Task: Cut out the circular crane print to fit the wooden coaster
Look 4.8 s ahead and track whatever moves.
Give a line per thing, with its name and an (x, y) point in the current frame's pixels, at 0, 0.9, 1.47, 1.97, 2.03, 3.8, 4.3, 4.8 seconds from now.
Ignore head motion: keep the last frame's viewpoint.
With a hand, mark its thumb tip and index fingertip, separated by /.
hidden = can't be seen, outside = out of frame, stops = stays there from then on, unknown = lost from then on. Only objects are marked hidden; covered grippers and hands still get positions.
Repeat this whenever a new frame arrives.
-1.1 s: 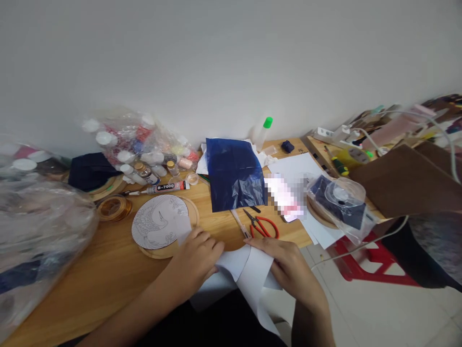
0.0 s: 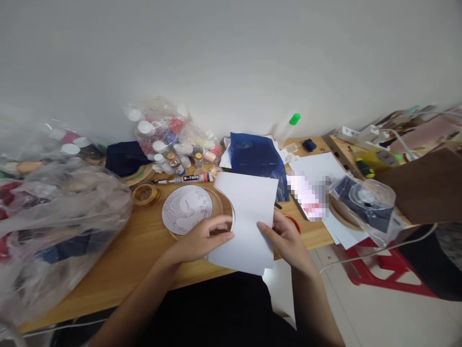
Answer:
white paper with curved cutout: (247, 223) (243, 230) (278, 229) (272, 228) (272, 228) (264, 228) (257, 225) (240, 225)
left hand: (235, 234)/(243, 222) (236, 225)/(233, 233) (215, 206)/(234, 207) (222, 214)/(223, 217) (222, 216)/(222, 219) unknown
right hand: (260, 223)/(253, 211) (255, 225)/(250, 223) (288, 218)/(283, 210) (283, 218)/(279, 212) (283, 218)/(279, 212) (277, 224)/(272, 218) (270, 223)/(267, 212) (254, 221)/(251, 211)

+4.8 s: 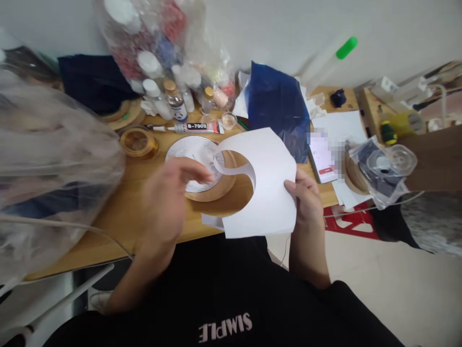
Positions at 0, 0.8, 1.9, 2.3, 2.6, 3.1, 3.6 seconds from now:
white paper with curved cutout: (265, 185) (236, 193) (235, 187) (236, 184) (236, 185) (238, 189) (255, 201)
left hand: (199, 166)/(214, 175) (225, 194)/(226, 196) (223, 175)/(218, 172) (220, 173)/(215, 172) (218, 171)/(218, 173) (216, 168)/(222, 179) (235, 200)/(234, 169)
right hand: (283, 182)/(280, 170) (254, 187)/(249, 182) (263, 186)/(255, 172) (257, 190)/(251, 176) (258, 188)/(252, 182) (261, 186)/(257, 187) (263, 188)/(260, 193)

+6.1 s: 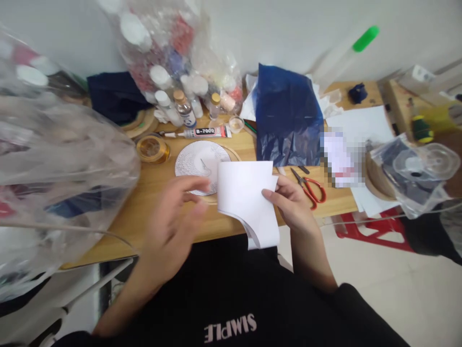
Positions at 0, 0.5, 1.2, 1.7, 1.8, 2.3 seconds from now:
white paper with curved cutout: (249, 198) (235, 196) (239, 202) (242, 202) (245, 203) (248, 205)
left hand: (215, 200)/(209, 175) (214, 191)/(214, 176) (227, 209)/(223, 189) (227, 205)/(222, 188) (228, 205)/(224, 187) (235, 207)/(231, 187)
right hand: (263, 191)/(261, 185) (257, 184)/(252, 194) (256, 188)/(258, 197) (263, 183)/(260, 194) (268, 181)/(264, 192) (268, 183)/(260, 190)

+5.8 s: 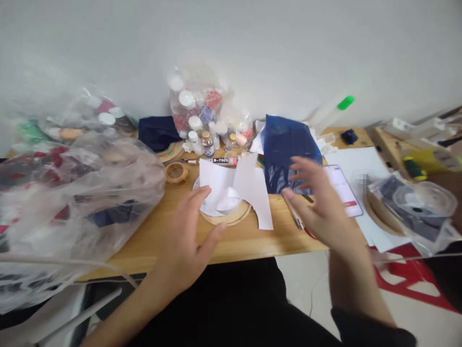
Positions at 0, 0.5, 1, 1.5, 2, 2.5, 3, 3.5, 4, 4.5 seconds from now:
white paper with curved cutout: (240, 186) (232, 190) (240, 186) (256, 220) (251, 209) (273, 209) (244, 214) (230, 155) (255, 150) (259, 162)
blue carbon paper sheet: (290, 149) (290, 149) (290, 149) (290, 149) (290, 149) (290, 149) (290, 149) (308, 158) (311, 165) (300, 167)
left hand: (213, 225)/(203, 194) (215, 212)/(204, 189) (212, 217)/(195, 181) (232, 218)/(234, 212) (224, 210)/(224, 212) (216, 199)/(221, 201) (236, 204)/(239, 194) (222, 147)/(212, 139) (253, 130)/(255, 122) (261, 141)/(265, 127)

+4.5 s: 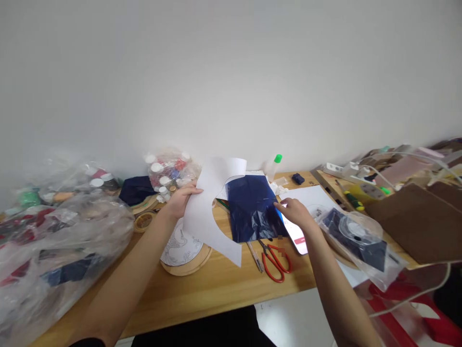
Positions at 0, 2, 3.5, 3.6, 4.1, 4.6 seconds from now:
white paper with curved cutout: (206, 207) (245, 189) stops
blue carbon paper sheet: (254, 207) (335, 257) (163, 261) (164, 264) (182, 263) (173, 270)
left hand: (205, 192)/(212, 181) (244, 194)/(256, 201) (169, 220)/(175, 216) (170, 221)/(173, 216) (174, 229)/(179, 213) (174, 225)/(179, 215)
right hand: (276, 203)/(279, 206) (410, 252)/(400, 258) (222, 262)/(231, 274) (222, 264)/(231, 277) (220, 216)/(223, 207) (210, 204)/(206, 199)

